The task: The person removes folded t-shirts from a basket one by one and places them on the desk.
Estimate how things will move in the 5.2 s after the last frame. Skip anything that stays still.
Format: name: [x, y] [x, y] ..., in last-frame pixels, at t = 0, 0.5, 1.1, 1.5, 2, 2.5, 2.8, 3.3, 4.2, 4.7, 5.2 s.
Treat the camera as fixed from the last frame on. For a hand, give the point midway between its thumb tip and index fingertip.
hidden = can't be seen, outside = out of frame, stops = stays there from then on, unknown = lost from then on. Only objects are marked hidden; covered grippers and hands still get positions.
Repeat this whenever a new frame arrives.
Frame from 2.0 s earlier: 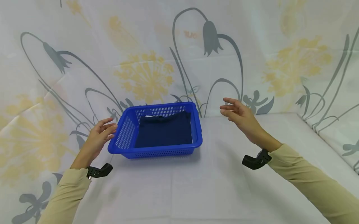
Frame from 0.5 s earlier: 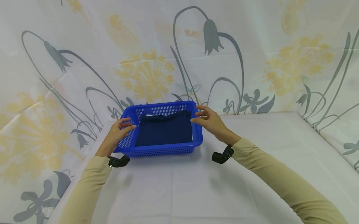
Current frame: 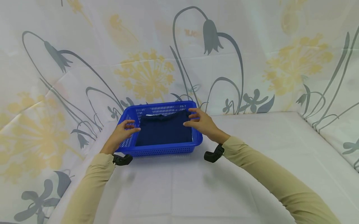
left hand: [139, 125] [141, 126] [145, 127] [146, 129] [146, 131] [145, 130] [145, 130] [147, 131] [150, 130] [148, 129] [146, 127]
right hand: [187, 117] [183, 119] [179, 122] [179, 123] [179, 122] [179, 123] [178, 123] [177, 125] [177, 127] [177, 125] [175, 122]

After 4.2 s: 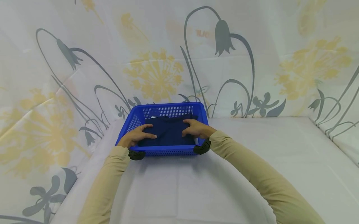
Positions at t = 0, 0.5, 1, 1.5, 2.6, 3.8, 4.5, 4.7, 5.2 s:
folded navy blue t-shirt: [168, 131] [168, 131] [166, 130] [165, 127] [167, 119] [175, 115] [182, 113] [183, 111] [191, 108]
left hand: [156, 130] [155, 130] [153, 127] [150, 123] [151, 114] unknown
right hand: [184, 128] [184, 126] [183, 123] [182, 119] [185, 108] [194, 106] [202, 104] [204, 103] [213, 101]

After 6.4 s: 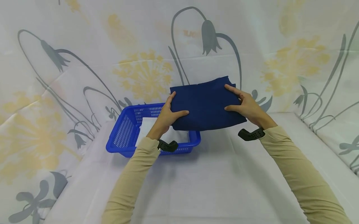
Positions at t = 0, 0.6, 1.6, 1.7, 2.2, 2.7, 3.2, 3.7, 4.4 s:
folded navy blue t-shirt: [206, 105] [211, 110] [213, 109] [214, 108] [223, 104] [234, 104] [244, 109] [246, 116] [245, 128]
left hand: [183, 101] [188, 110] [190, 109] [190, 107] [199, 102] [211, 101] [220, 105] [223, 112] [225, 121]
right hand: [226, 97] [228, 100] [232, 99] [233, 99] [244, 96] [256, 95] [263, 100] [262, 107] [260, 119]

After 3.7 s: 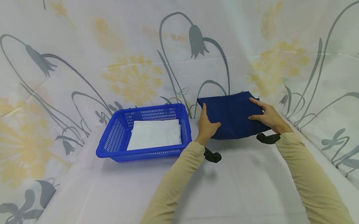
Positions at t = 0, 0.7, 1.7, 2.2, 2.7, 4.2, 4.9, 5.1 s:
folded navy blue t-shirt: [234, 116] [234, 128] [236, 135] [237, 137] stops
left hand: [213, 113] [215, 122] [216, 131] [216, 133] [216, 136] [221, 129] [211, 129] [207, 129]
right hand: [250, 107] [248, 119] [252, 130] [252, 132] [252, 134] [249, 120] [237, 116] [233, 115]

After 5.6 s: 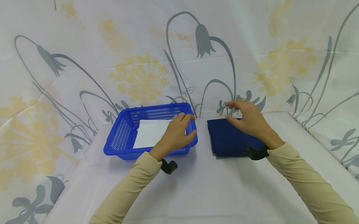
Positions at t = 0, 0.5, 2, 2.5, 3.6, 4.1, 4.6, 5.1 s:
left hand: [197, 126] [178, 122] [141, 122] [138, 122] [144, 115] [145, 120] [145, 124] [145, 126]
right hand: [227, 111] [211, 110] [186, 114] [179, 116] [174, 119] [173, 120] stops

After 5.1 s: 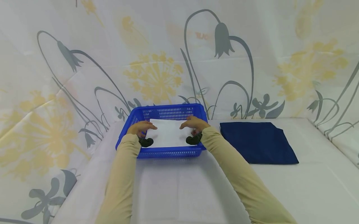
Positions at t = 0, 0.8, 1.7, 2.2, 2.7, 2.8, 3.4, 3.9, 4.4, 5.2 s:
folded white t-shirt: [169, 133] [169, 134] [169, 134] [168, 133] [168, 131] [168, 130] [169, 125] [170, 122] [173, 119] [182, 121]
left hand: [156, 126] [155, 127] [155, 126] [154, 124] [152, 120] [152, 119] [151, 114] [151, 112] [152, 109] [156, 112]
right hand: [185, 123] [184, 125] [183, 129] [183, 128] [185, 123] [185, 122] [187, 113] [190, 109] [194, 105] [205, 106]

